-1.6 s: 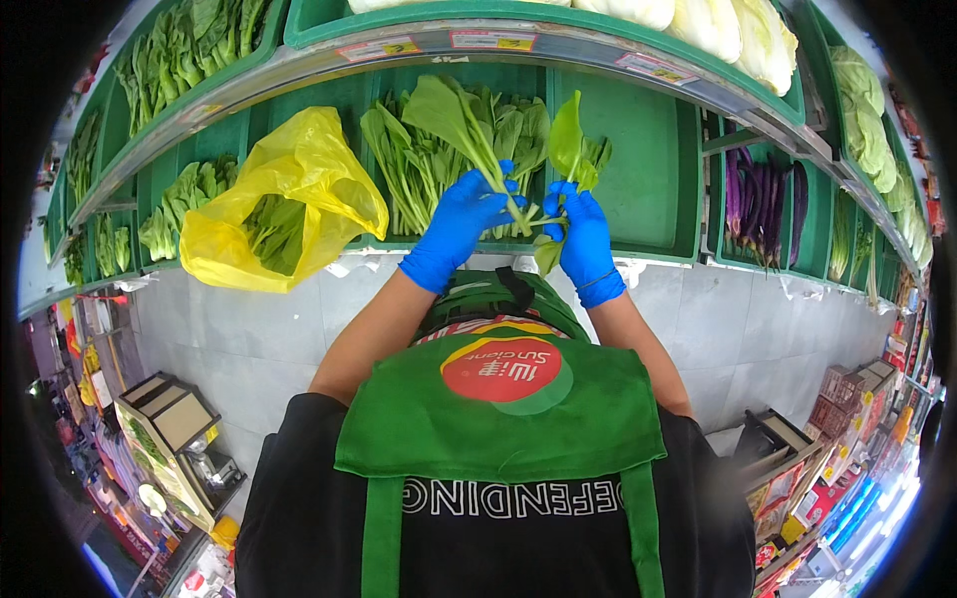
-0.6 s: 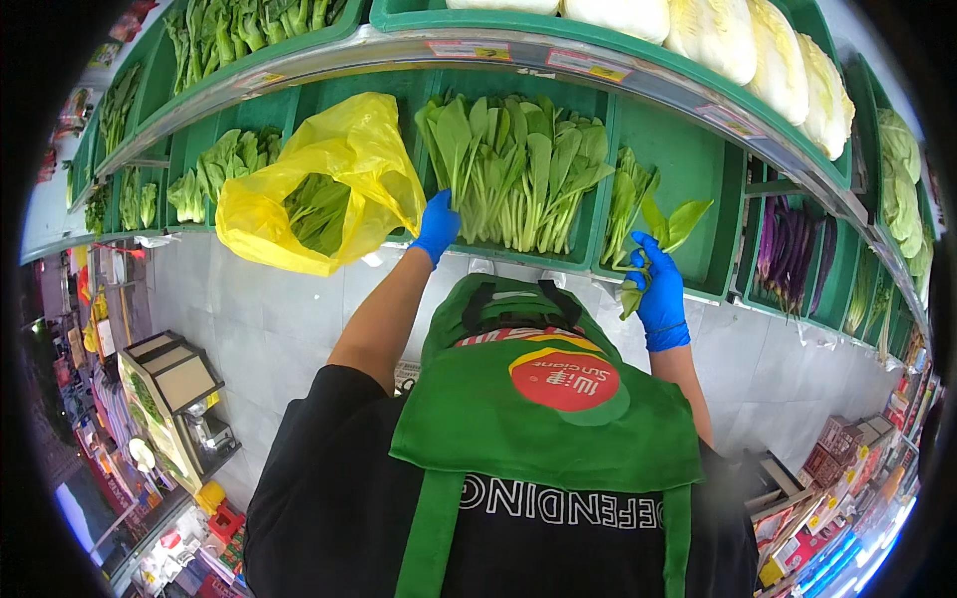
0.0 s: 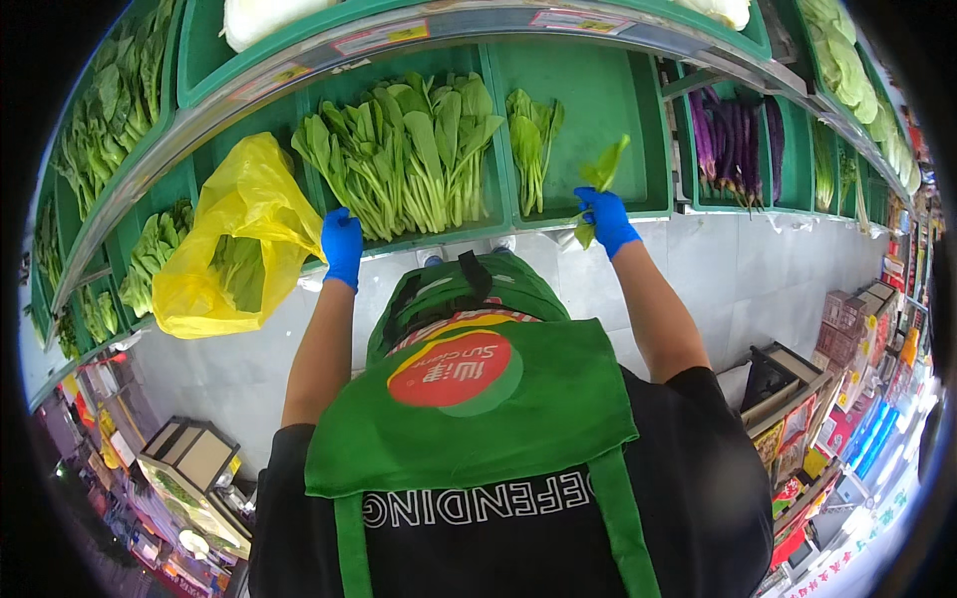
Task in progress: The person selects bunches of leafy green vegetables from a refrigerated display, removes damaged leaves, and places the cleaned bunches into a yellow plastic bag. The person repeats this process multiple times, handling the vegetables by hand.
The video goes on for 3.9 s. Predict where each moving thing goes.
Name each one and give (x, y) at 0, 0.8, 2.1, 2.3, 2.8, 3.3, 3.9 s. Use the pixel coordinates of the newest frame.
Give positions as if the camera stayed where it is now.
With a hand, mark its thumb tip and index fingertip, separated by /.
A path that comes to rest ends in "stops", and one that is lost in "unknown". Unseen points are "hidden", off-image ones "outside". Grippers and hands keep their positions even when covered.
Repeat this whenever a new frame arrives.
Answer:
broad green leaves with thin stems: (601, 178) (540, 158) (617, 155) (629, 157) (631, 165) (624, 163) (613, 150)
small bunch of leafy greens: (531, 147) (565, 136) (626, 131) (642, 135) (648, 153) (634, 154) (526, 154)
loose round green leaves: hidden hidden (463, 106) (521, 124) (539, 129) stops
left hand: (355, 220)/(349, 213) (466, 202)/(480, 195) (524, 145)/(527, 149) (558, 164)/(538, 150) (578, 190)/(576, 179) (567, 163)/(551, 152) (513, 170)/(533, 173)
right hand: (577, 187)/(577, 187) (547, 186)/(538, 195) (594, 167)/(581, 165) (595, 167)/(588, 166) (599, 166)/(594, 169) (588, 179)/(583, 184) (590, 164)/(579, 160)

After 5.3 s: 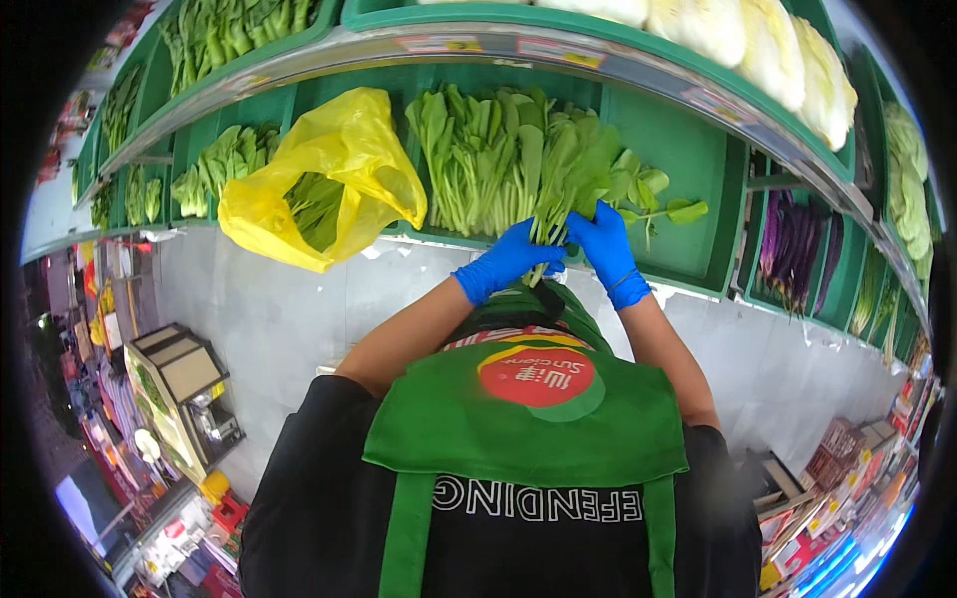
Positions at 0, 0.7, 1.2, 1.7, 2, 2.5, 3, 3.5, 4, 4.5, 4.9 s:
broad green leaves with thin stems: (667, 214) (667, 214) (667, 214) (667, 214) (667, 214) (667, 214) (621, 213) (629, 202) (613, 178) (598, 248) (605, 237)
small bunch of leafy greens: (565, 187) (518, 165) stops
loose round green leaves: (634, 182) (634, 182) (634, 182) (634, 182) (634, 182) (634, 182) (634, 182) (634, 182) (609, 176) (593, 249) (595, 246)
leafy green stalk: hidden (481, 173) (492, 176) (447, 134) (456, 165) (463, 168) stops
left hand: (562, 247)/(563, 231) (490, 217)/(467, 213) (496, 229)/(477, 222) (461, 193)/(468, 189) (460, 210)/(445, 212) (489, 226)/(486, 223) (488, 315)/(484, 302) (482, 324)/(482, 310) (452, 366)/(451, 357) (510, 346)/(508, 336) (508, 334)/(506, 325)
right hand: (567, 210)/(566, 197) (604, 259)/(602, 252) (602, 274)/(598, 268) (583, 257)/(578, 252) (582, 261)/(578, 256) (681, 255)/(677, 251) (602, 185)/(641, 179) (635, 208)/(637, 193) (618, 174)/(611, 157) (603, 263)/(597, 246) (615, 236)/(610, 224)

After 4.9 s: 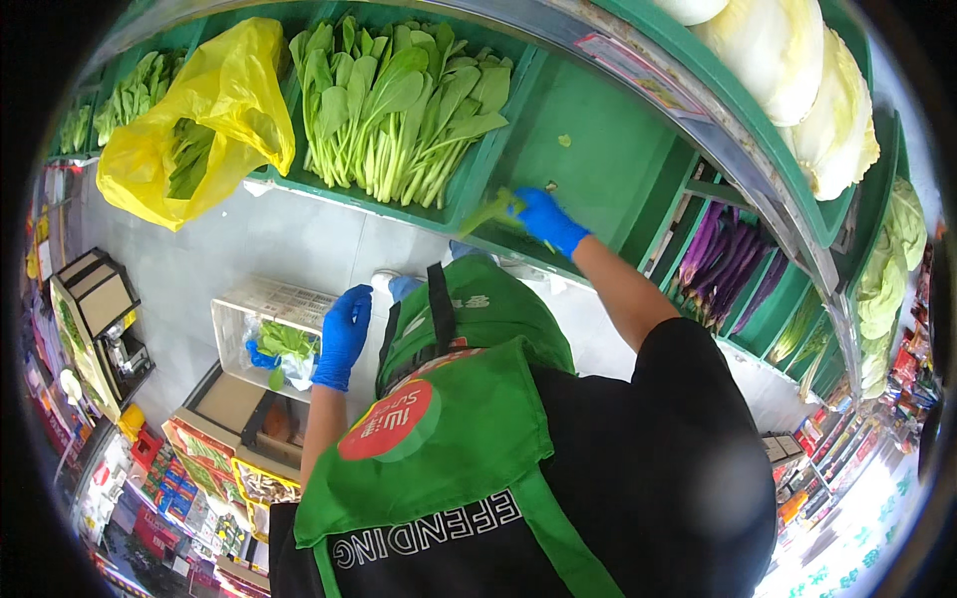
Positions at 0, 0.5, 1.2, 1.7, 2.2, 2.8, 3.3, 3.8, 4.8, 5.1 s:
broad green leaves with thin stems: (502, 205) (553, 163) (603, 203) (604, 254) (598, 269) (590, 258) (588, 268) (592, 263) (274, 318) (278, 339)
loose round green leaves: (484, 214) (534, 135) (611, 164) (628, 223) (622, 237) (611, 224) (611, 232) (611, 224) (260, 325) (289, 329)
left hand: (366, 299)/(367, 288) (381, 302)/(382, 292) (486, 237)/(497, 230) (531, 192)/(529, 191) (470, 198)/(468, 195) (531, 205)/(538, 202) (531, 208)/(532, 204) (526, 240)/(528, 234) (269, 409)/(267, 405) (269, 417)/(270, 414)
right hand: (513, 206)/(512, 190) (549, 177)/(554, 151) (611, 196)/(604, 192) (638, 262)/(632, 251) (637, 280)/(630, 268) (632, 269)/(626, 257) (633, 281)/(628, 269) (634, 279)/(628, 268) (229, 404)/(231, 400) (240, 392)/(237, 389)

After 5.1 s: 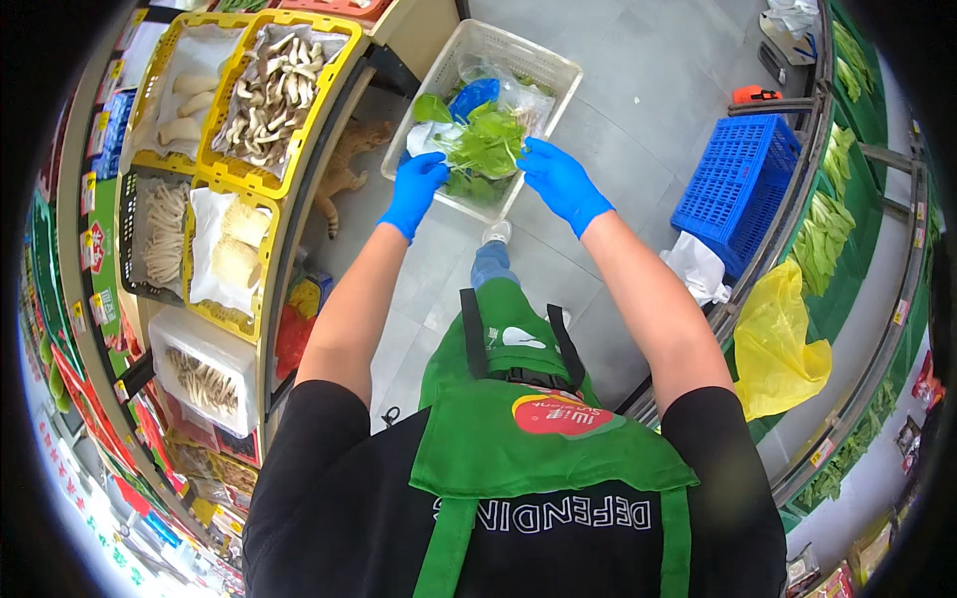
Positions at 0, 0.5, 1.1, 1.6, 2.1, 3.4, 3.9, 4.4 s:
yellow plastic bag of greens: (778, 344) (778, 344) (771, 352) (800, 361) (791, 354) (820, 380) (826, 388) (826, 388)
slender leafy green stalk: hidden hidden hidden hidden (758, 326) (781, 410) (827, 351) (853, 362)
left hand: (446, 168)/(444, 159) (534, 188)/(526, 193) (773, 331)/(771, 323) (812, 333)/(832, 338) (830, 344)/(832, 333) (841, 344)/(844, 357) (814, 403)/(812, 401) (840, 370)/(834, 369)
right hand: (527, 168)/(523, 149) (685, 275)/(671, 273) (759, 377)/(772, 372) (769, 389)/(781, 376) (748, 355)/(746, 346) (756, 466)/(758, 465) (785, 405)/(788, 395) (766, 369)/(769, 358)

